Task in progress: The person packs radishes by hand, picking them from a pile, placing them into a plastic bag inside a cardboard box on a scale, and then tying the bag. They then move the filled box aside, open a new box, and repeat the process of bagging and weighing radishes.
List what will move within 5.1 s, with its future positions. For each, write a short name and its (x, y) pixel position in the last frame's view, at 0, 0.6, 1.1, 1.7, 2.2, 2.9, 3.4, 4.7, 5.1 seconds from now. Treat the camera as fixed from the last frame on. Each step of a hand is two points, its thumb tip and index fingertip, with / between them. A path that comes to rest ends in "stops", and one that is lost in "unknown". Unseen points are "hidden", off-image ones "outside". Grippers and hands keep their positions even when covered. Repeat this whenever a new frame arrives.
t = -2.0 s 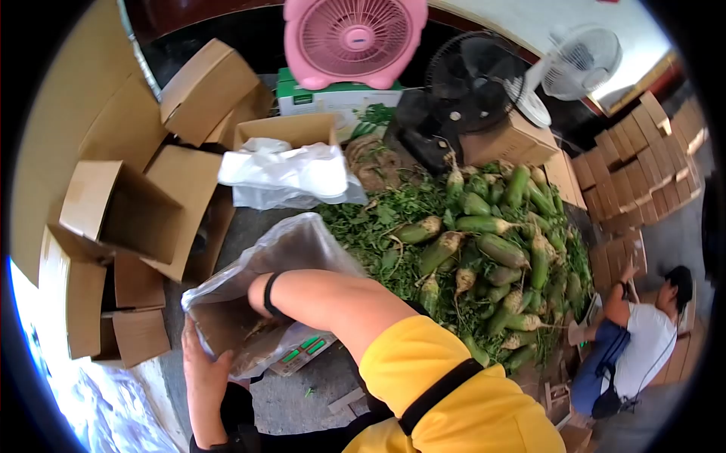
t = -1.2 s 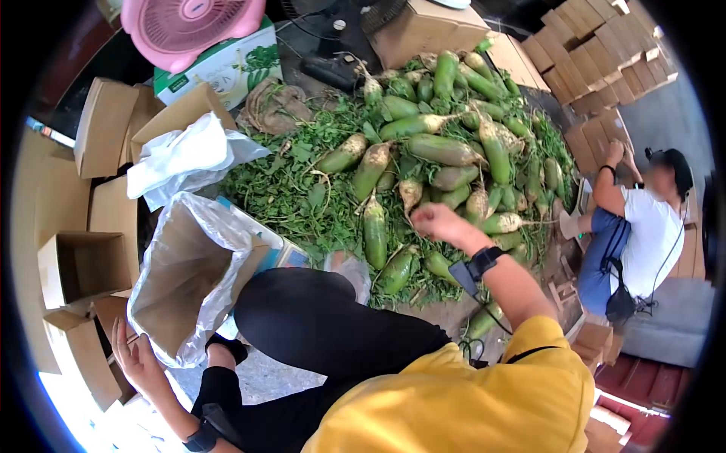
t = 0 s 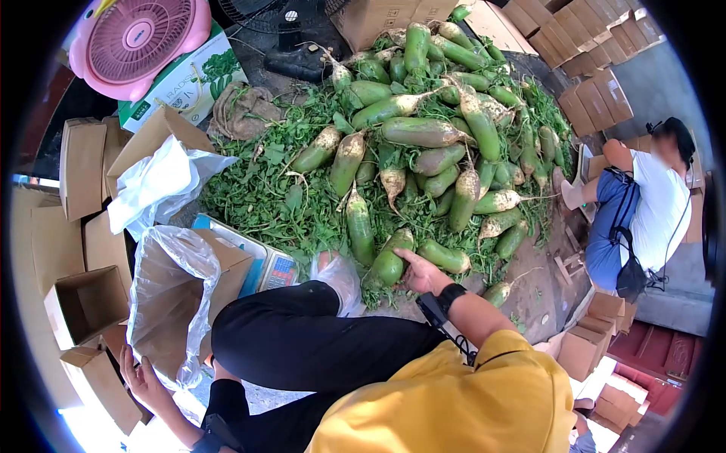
green radish: (391, 258) (300, 191) (263, 187) (147, 192) (164, 161) (156, 154) (160, 337) (191, 295) (196, 291)
cardboard box lined with a plastic bag: (181, 304) (178, 299) (177, 301) (137, 338) (137, 338) (137, 338) (164, 322) hidden (171, 318)
left hand: (139, 358)/(126, 345) (142, 359)/(129, 346) (150, 362)/(137, 345) (147, 330)/(113, 299) (181, 248)/(178, 243) (133, 342)/(114, 321) (176, 377)/(140, 351) unknown
right hand: (393, 247)/(388, 251) (297, 204)/(306, 175) (270, 188)/(268, 172) (152, 156)/(151, 167) (180, 137)/(188, 113) (169, 187)/(161, 107) (176, 324)/(152, 319) (196, 284)/(200, 275) (203, 282)/(207, 273)

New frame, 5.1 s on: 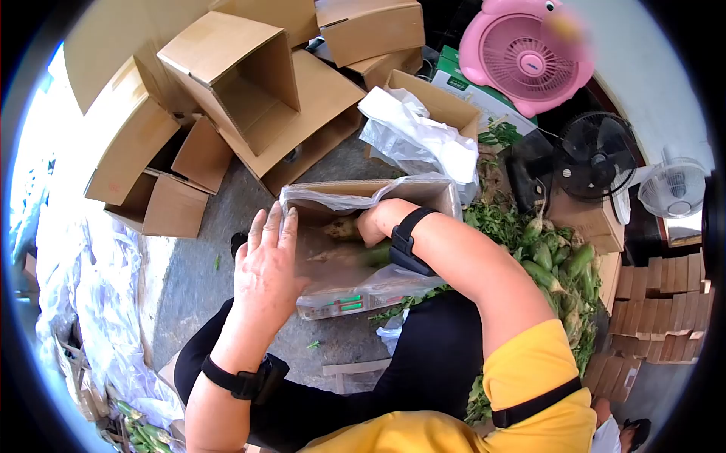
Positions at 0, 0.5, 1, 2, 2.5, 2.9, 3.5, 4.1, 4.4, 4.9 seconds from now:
green radish: (472, 320) (472, 320) (472, 320) (480, 329) (522, 298) (552, 279) (539, 277) (532, 284) (586, 232) (492, 186)
cardboard box lined with a plastic bag: (369, 241) (365, 238) (365, 232) (351, 227) (403, 240) (403, 240) (403, 240) (403, 240) (403, 240) (341, 251)
left hand: (296, 281)/(290, 210) (295, 264)/(297, 205) (299, 230)/(306, 190) (299, 217)/(301, 186) (401, 243)/(410, 221) (529, 277)/(511, 279) (521, 317)/(524, 316) (448, 224)/(469, 200) (368, 260)/(345, 213) (297, 271)/(295, 222)
right hand: (371, 236)/(371, 231) (485, 223)/(467, 190) (481, 340)/(480, 335) (482, 338)/(481, 320) (530, 310)/(526, 291) (559, 296)/(556, 266) (550, 283)/(544, 267) (535, 281)/(532, 275) (576, 249)/(581, 225) (473, 242)/(477, 162)

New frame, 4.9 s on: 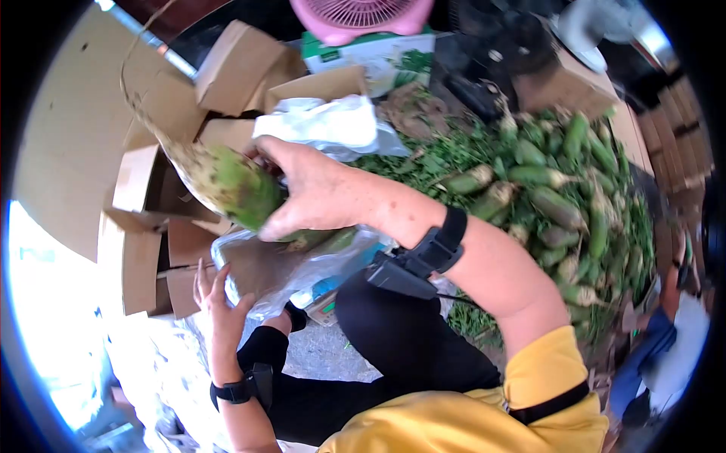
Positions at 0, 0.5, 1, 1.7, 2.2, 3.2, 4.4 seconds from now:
green radish: (233, 187) (296, 253) (306, 260) (320, 233) stops
green radish: (537, 376) (537, 376) (537, 376) (537, 376) (526, 379) (532, 361) (487, 168)
cardboard box lined with a plastic bag: (289, 263) (294, 244) (298, 247) (288, 235) stops
left hand: (246, 297)/(226, 265) (247, 303)/(222, 267) (246, 303)/(224, 269) (197, 275)/(189, 260) (202, 314)/(192, 298) (209, 343)/(201, 327) (408, 203)/(403, 181)
right hand: (268, 230)/(249, 162) (324, 244)/(293, 232) (314, 243)/(317, 239) (563, 329)/(561, 328) (535, 370)/(532, 379) (532, 351)/(537, 347) (478, 179)/(477, 138)

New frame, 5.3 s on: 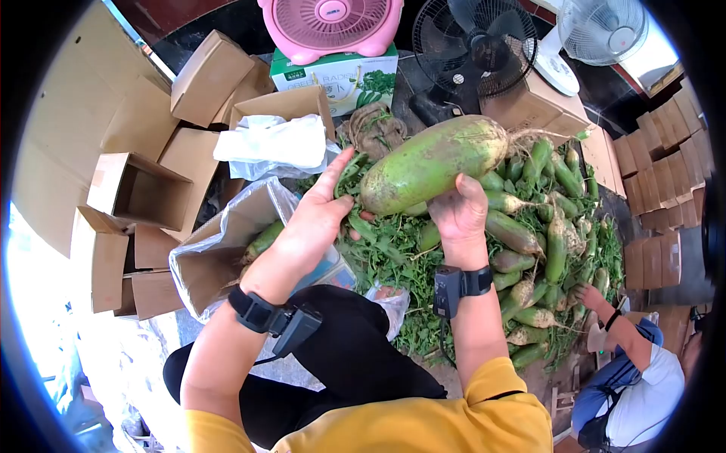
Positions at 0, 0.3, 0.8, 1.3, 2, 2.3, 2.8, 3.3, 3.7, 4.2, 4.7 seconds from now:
green radish: (433, 164) (432, 162) (437, 170) (450, 165) (232, 262) (249, 252) (246, 244) (252, 241) stops
cardboard box lined with a plastic bag: (236, 249) (236, 249) (236, 249) (236, 249) (250, 254) (251, 254) (242, 254) (237, 257) (238, 260) (250, 250) (249, 250)
left hand: (355, 196)/(356, 160) (364, 204)/(355, 195) (371, 231)/(369, 227) (316, 204)/(322, 162) (186, 293)/(172, 263) (188, 296)/(172, 263) (189, 295)/(175, 265) (174, 276)/(164, 258) (176, 278)/(167, 260) (182, 286)/(178, 265) (189, 280)/(187, 259)
right hand: (460, 176)/(447, 138) (457, 164)/(449, 140) (459, 157)/(445, 136) (440, 171)/(459, 135) (239, 272)/(210, 245) (254, 255)/(238, 237) (245, 240)/(242, 222) (316, 212)/(316, 195) (412, 248)/(412, 239) (376, 275)/(367, 258) (371, 243)/(371, 232)

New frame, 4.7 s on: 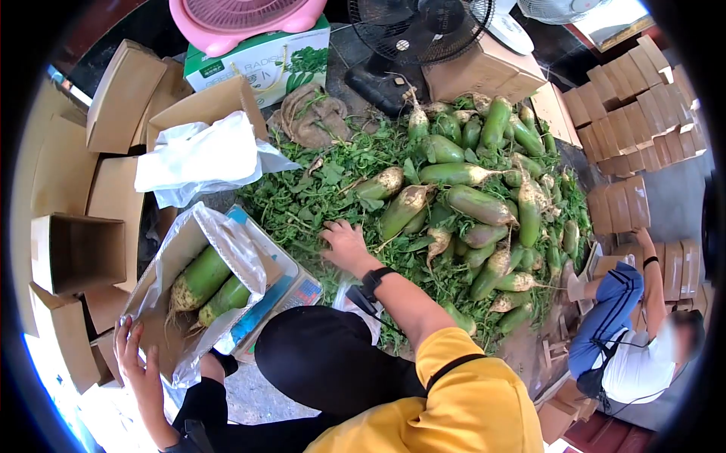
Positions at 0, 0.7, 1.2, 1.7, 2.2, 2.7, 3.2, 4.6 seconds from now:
green radish: (454, 174) (464, 174) (457, 175) (451, 148) (377, 169) (327, 217) (345, 182) (360, 161)
left hand: (149, 349)/(138, 326) (154, 347)/(144, 321) (152, 348)/(141, 322) (148, 344)/(139, 320) (282, 251)/(258, 223) (312, 191)/(293, 180) (291, 149)/(307, 178) (196, 297)/(194, 275)
right hand: (329, 245)/(327, 233) (429, 171)/(429, 165) (432, 183)/(427, 170) (441, 165)/(452, 139) (365, 197)/(369, 145) (326, 234)/(323, 186) (332, 192)/(346, 154) (355, 156)/(373, 135)

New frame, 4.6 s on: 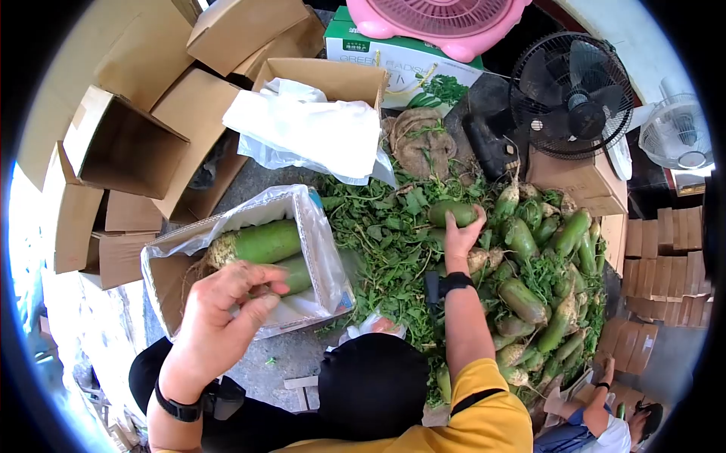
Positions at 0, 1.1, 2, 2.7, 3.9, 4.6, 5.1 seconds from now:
green radish: (289, 275) (289, 275) hidden hidden (267, 295) (261, 291) (252, 283)
green radish: (453, 213) (509, 262) (162, 308) hidden (151, 292) (160, 295) (166, 302)
left hand: (270, 296)/(279, 272) (433, 249)/(431, 251) (171, 324)/(157, 287) (169, 327)/(157, 285) (152, 320)/(144, 282) (159, 317)/(154, 281) (164, 330)/(157, 292)
right hand: (450, 205)/(474, 195) (557, 275)/(556, 248) (179, 319)/(146, 282) (202, 304)/(193, 278) (243, 295)/(250, 295) (251, 285)/(260, 291) (282, 261)/(294, 252)

